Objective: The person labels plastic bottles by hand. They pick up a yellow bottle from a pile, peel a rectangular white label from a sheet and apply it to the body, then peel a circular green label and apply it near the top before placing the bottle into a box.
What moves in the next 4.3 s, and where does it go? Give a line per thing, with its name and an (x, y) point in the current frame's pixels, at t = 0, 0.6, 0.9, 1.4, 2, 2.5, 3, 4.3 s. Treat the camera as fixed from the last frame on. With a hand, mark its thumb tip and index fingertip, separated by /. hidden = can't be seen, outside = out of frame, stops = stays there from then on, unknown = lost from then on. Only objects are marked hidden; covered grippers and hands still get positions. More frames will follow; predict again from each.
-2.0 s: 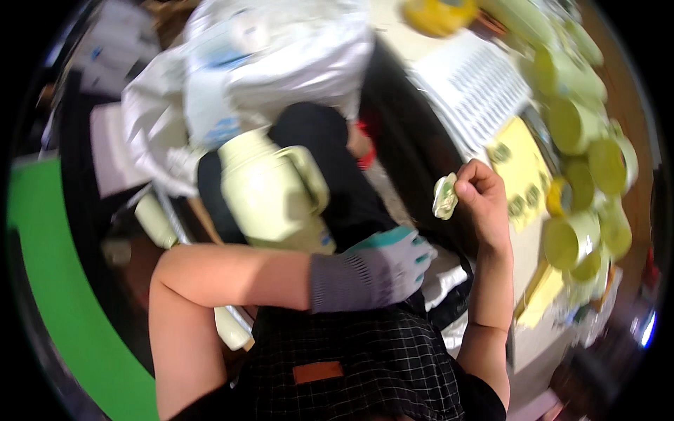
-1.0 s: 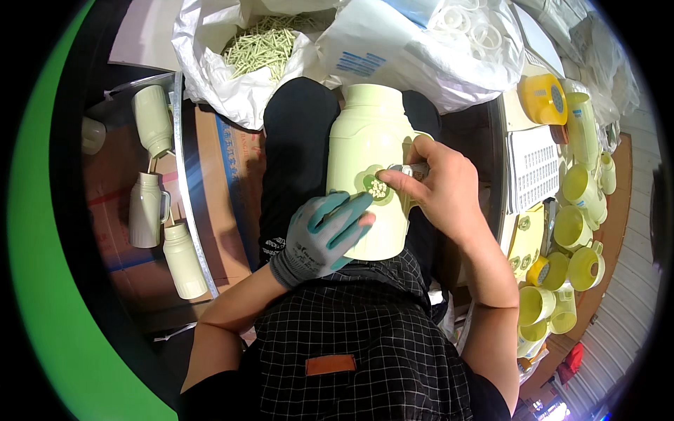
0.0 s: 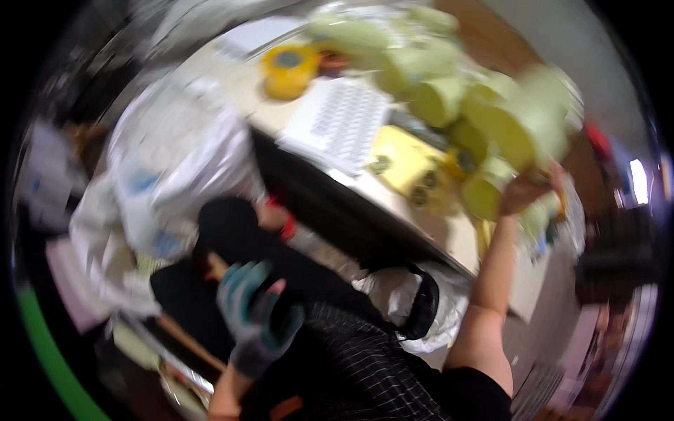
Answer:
pale yellow bottle with handle: (535, 118) hidden hidden hidden (526, 172) stops
pale yellow bottle with handle: (135, 345) (135, 345) (134, 322) (116, 331) (190, 302) (202, 289) (121, 272) (205, 292)
pale yellow plastic sprue: hidden hidden hidden hidden (223, 286) (250, 302) hidden hidden
left hand: (303, 303)/(287, 280) (157, 318)/(154, 321) (149, 323)/(148, 326) (132, 347)/(124, 350) (234, 294)/(201, 269) (250, 294)/(236, 287) (168, 284)/(117, 292) (241, 299)/(214, 289)
right hand: (509, 158)/(521, 153) (449, 177)/(474, 166) (350, 197)/(354, 171) (234, 264)/(222, 239) (264, 297)/(254, 273) (240, 300)/(218, 261) (168, 285)/(127, 266) (255, 304)/(232, 291)

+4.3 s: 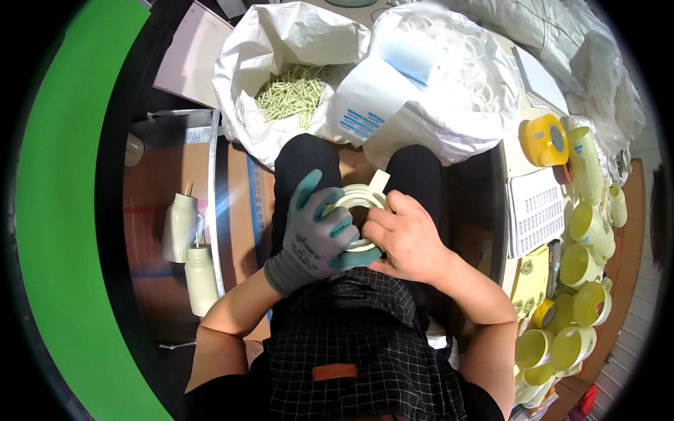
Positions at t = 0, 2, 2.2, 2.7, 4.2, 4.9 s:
pale yellow bottle with handle: (356, 216) (360, 221) (373, 245) (377, 230) (366, 233) (366, 233)
small blue barcode label: hidden (363, 142) (355, 162) (336, 205) hidden hidden
left hand: (365, 246)/(352, 215) (355, 155)/(352, 142) (374, 243)/(376, 231) (314, 205)/(315, 195) (469, 251)/(496, 226) (485, 246)/(508, 226)
right hand: (372, 260)/(373, 236) (395, 151)/(398, 133) (430, 261)/(413, 251) (385, 298)/(426, 244) (531, 320)/(537, 316) (525, 216)/(527, 225)

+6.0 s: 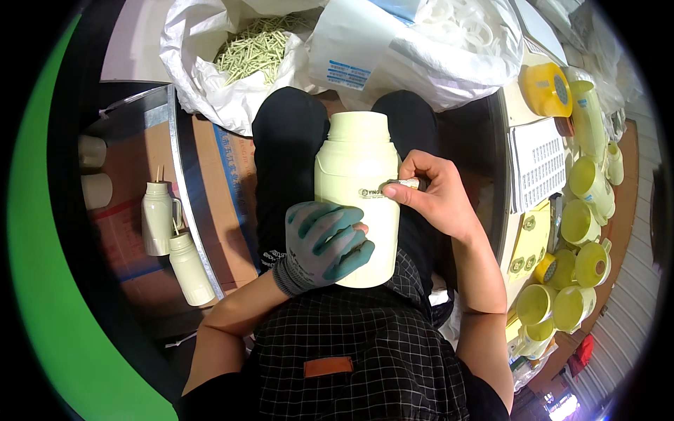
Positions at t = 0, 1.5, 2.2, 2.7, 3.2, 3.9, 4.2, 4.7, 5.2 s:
pale yellow bottle with handle: (357, 198) (410, 173) (410, 173) (410, 173) (410, 173) (410, 173) (383, 197) (358, 199) (353, 202)
green flower sticker: (517, 265) (517, 265) (517, 265) (517, 265) (517, 265) (497, 229) (476, 197) (357, 215) (356, 215)
small blade with wrapped handle: (409, 183) (514, 277) (517, 262) (517, 265) (514, 267) (488, 241) (464, 218) (388, 233) (378, 255)
left hand: (362, 243)/(367, 241) (505, 255)/(523, 240) (504, 251)/(525, 238) (500, 253)/(520, 246) (500, 253)/(518, 247) (487, 265)/(490, 255) (401, 298)/(410, 281) (350, 261)/(340, 242) (358, 262)/(353, 238)
right hand: (384, 191)/(408, 189) (512, 272)/(518, 275) (515, 260)/(519, 264) (515, 263)/(520, 267) (513, 265)/(517, 269) (544, 266)/(554, 255) (456, 227)/(472, 207) (378, 233)/(366, 220) (381, 240)/(366, 220)

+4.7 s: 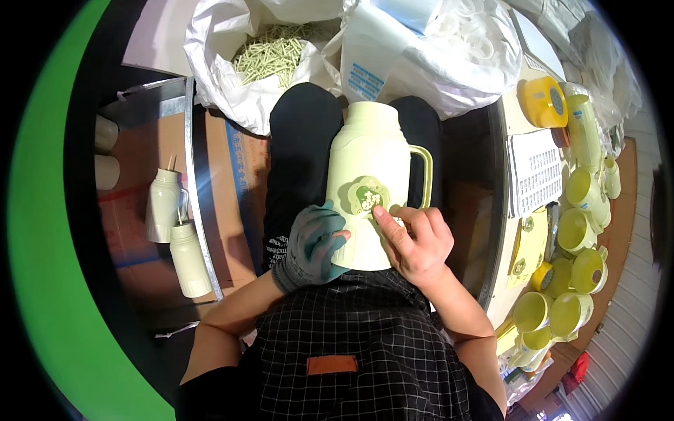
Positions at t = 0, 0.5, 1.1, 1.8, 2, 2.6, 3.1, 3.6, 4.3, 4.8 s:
pale yellow bottle with handle: (369, 184) (370, 185) (391, 188) hidden hidden hidden (608, 221) stops
pale yellow bottle with handle: (163, 205) (163, 205) (163, 205) (163, 205) (163, 205) (147, 236) (258, 163) (332, 178) (339, 145) (360, 166)
green flower sticker: (368, 198) (373, 200) (346, 184) hidden hidden hidden hidden hidden hidden hidden
small blade with wrapped handle: (394, 221) (384, 242) (372, 266) hidden hidden hidden hidden hidden hidden hidden
pale yellow plastic sprue: (172, 162) (172, 162) (172, 162) (172, 162) (172, 162) (148, 193) (225, 186) hidden hidden hidden
left hand: (355, 252)/(348, 229) (362, 252)/(360, 225) (356, 238)/(345, 216) (370, 213)/(374, 186) (266, 158)/(251, 141) (160, 195)/(161, 193) (323, 210)/(302, 186) (347, 220)/(337, 199) (349, 186)/(310, 119) (365, 206)/(355, 163)
right hand: (384, 223)/(375, 205) (387, 229)/(375, 206) (366, 267)/(378, 224) (597, 210)/(605, 207) (562, 227)/(576, 233) (499, 158)/(517, 143) (283, 191)/(312, 106) (325, 208)/(338, 159) (481, 44)/(497, 40) (370, 184)/(375, 167)

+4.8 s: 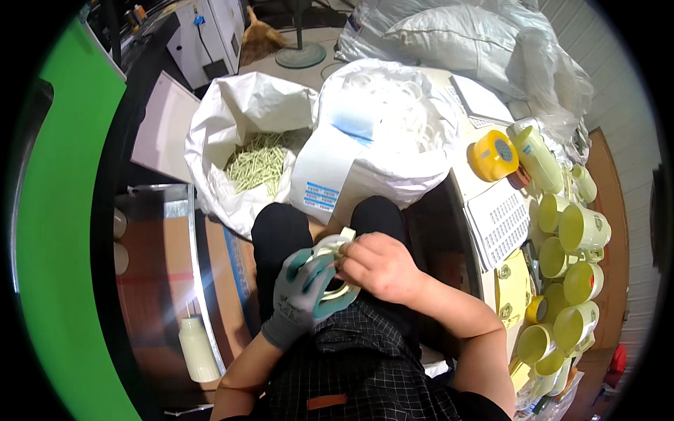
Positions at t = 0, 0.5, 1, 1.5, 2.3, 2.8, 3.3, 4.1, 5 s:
pale yellow bottle with handle: (332, 265) (329, 265) (334, 269) (333, 275) (333, 275) (341, 289) (346, 296) (340, 287) (351, 285)
strip of blue barcode labels on a roll: (323, 172) (323, 172) (323, 172) (323, 172) (334, 160) (326, 169) stops
small blue barcode label: hidden hidden hidden hidden (318, 196) (309, 240) (300, 284) hidden hidden
left hand: (346, 294)/(331, 263) (332, 289)/(323, 269) (325, 266)/(316, 258) (327, 210)/(303, 160) (311, 197)/(306, 190) (374, 332)/(377, 318) (295, 289)/(294, 287) (340, 315)/(348, 289) (456, 263)/(477, 238)
right hand: (344, 277)/(346, 264) (338, 308)/(342, 286) (338, 304)/(348, 289) (363, 260)/(373, 233) (331, 193)/(329, 179) (393, 342)/(399, 295) (386, 345)/(398, 315) (330, 233)/(335, 222) (502, 237)/(503, 239)

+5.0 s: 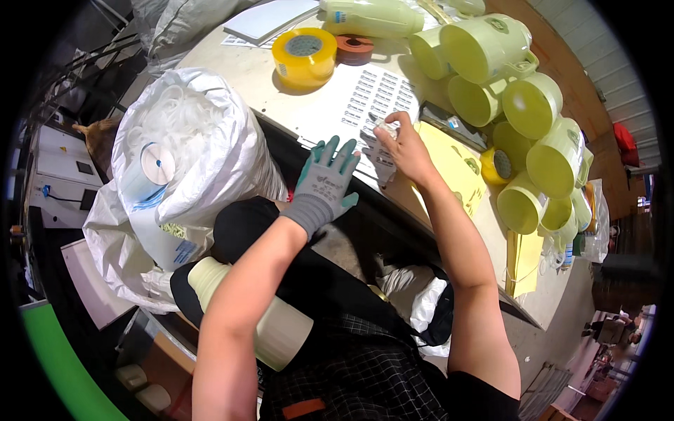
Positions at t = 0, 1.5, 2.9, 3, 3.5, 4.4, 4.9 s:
pale yellow bottle with handle: (253, 314) (253, 314) (263, 306) (254, 310) (250, 320) (230, 286) (230, 286)
small blade with wrapped handle: (385, 127) (353, 121) (265, 243) (257, 268) (312, 300) (479, 199) (458, 198)
small rectangular logo label: hidden (337, 121) (257, 301) (250, 303) hidden hidden hidden
left hand: (355, 195)/(356, 152) (363, 198)/(357, 166) (279, 338)/(273, 339) (269, 335)/(261, 334) (187, 281)/(186, 270) (446, 200)/(449, 170) (439, 204)/(449, 178)
right hand: (387, 126)/(393, 125) (346, 123)/(364, 134) (258, 261)/(276, 243) (250, 288)/(268, 258) (302, 306)/(305, 295) (475, 201)/(480, 194) (458, 205)/(462, 199)

